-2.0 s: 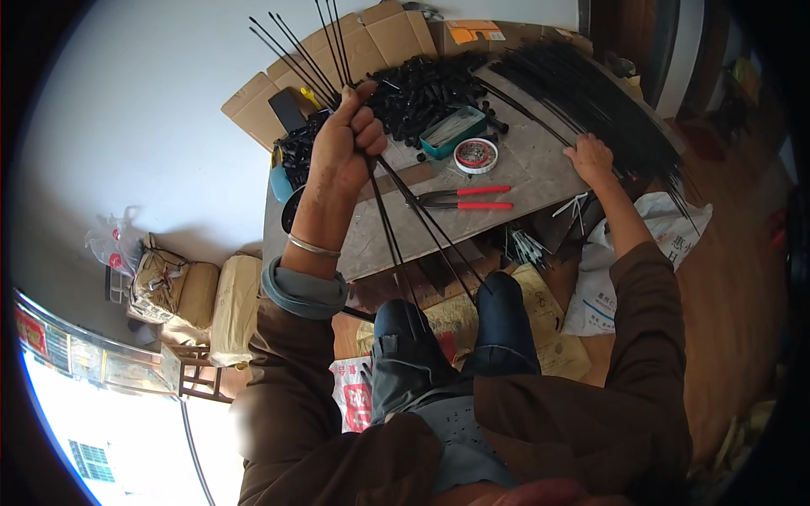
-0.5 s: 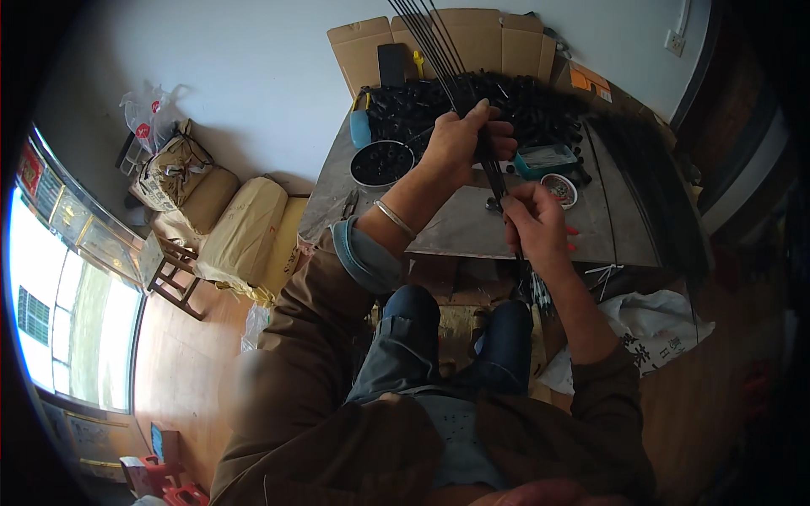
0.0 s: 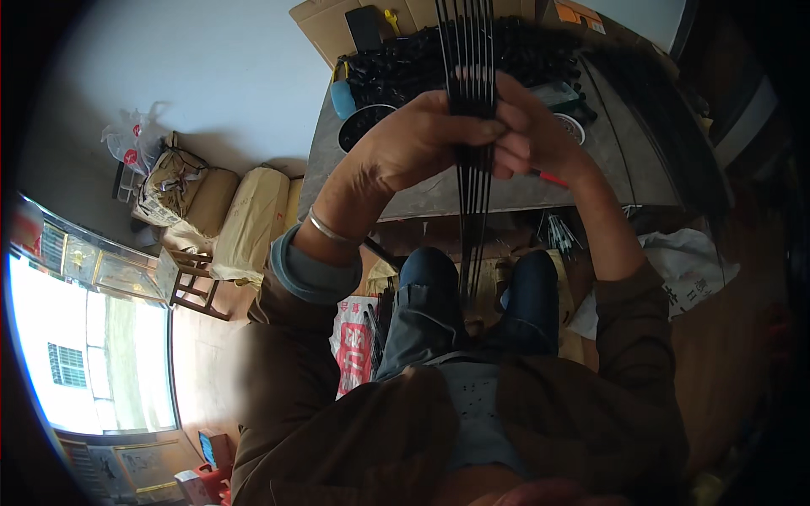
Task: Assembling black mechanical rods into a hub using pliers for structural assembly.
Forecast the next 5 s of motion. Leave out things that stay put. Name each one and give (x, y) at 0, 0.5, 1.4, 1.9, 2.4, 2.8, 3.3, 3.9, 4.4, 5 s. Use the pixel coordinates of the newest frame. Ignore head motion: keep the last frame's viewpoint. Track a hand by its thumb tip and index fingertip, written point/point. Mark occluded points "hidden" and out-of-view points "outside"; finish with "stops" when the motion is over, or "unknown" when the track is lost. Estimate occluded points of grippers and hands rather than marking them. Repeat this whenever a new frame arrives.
bundle of black rods: (473, 133) (395, 171) (470, 142) (457, 162) (460, 151) (456, 154) (460, 154) stops
thin metal wire: hidden hidden hidden hidden hidden hidden hidden (506, 80) (481, 111) (479, 112)
left hand: (489, 121)/(516, 116) (407, 198)/(448, 190) (481, 190)/(446, 139) (446, 190)/(444, 113) (477, 138)/(484, 127) (472, 131)/(481, 125) stops
right hand: (494, 108)/(484, 82) (437, 163)/(425, 146) (455, 122)/(437, 125) (451, 161)/(437, 158) (539, 99)/(539, 93) (547, 91)/(552, 90) (541, 94)/(542, 91) (517, 72)/(513, 67) (501, 115)/(492, 111) (504, 116)/(494, 110)

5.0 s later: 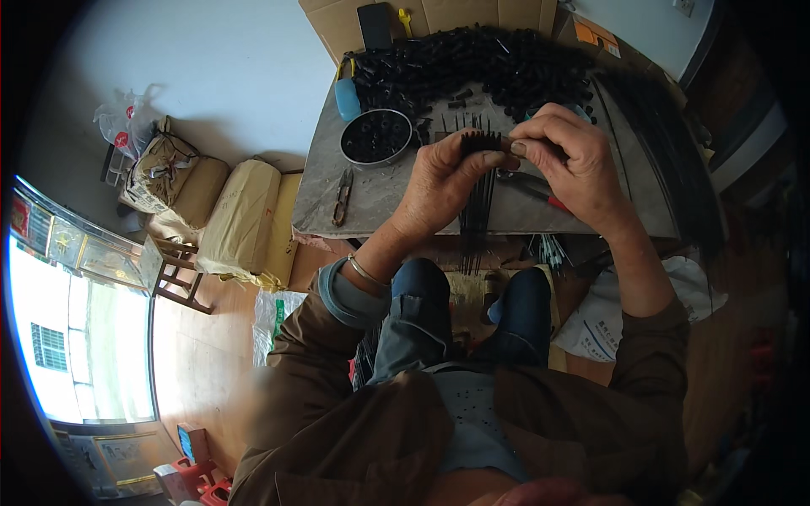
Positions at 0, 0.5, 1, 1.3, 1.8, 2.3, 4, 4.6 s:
bundle of black rods: (478, 183) (482, 185) (481, 183) (478, 185) (471, 191) (482, 195) (508, 211) (495, 214)
thin metal wire: (504, 138) (510, 138) hidden hidden hidden hidden (551, 131) (555, 141)
left hand: (499, 156)/(506, 152) (507, 161)/(514, 155) (509, 178)/(511, 149) (503, 186)/(487, 160) (498, 191)/(494, 158) (501, 239)/(501, 189) (501, 252)/(492, 183) (499, 260)/(486, 191)
right hand: (528, 144)/(519, 138) (531, 143)/(527, 135) (510, 154)/(524, 133) (491, 155)/(516, 132) (476, 157)/(499, 131) (448, 130)/(460, 123) (465, 153)/(472, 148) (553, 109)/(555, 105)

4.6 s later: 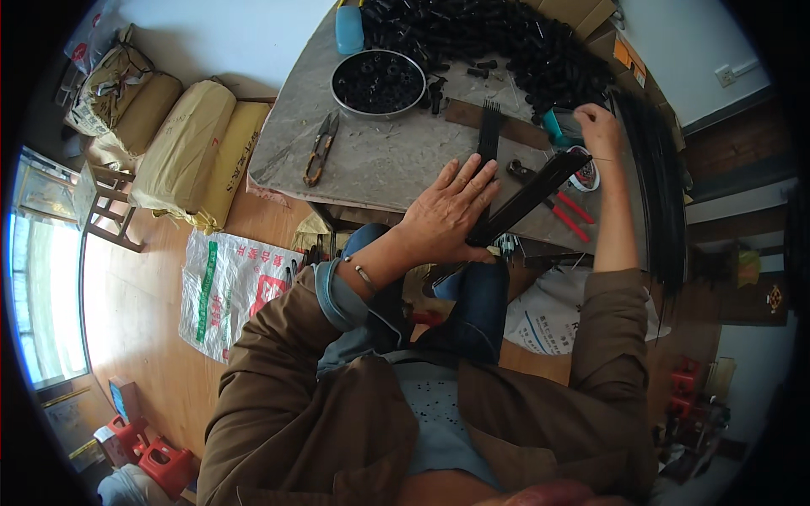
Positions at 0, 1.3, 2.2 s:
thin metal wire: (585, 156) (546, 205) hidden
right hand: (575, 113)/(576, 110) (594, 114)/(595, 111) (539, 127)/(533, 120)

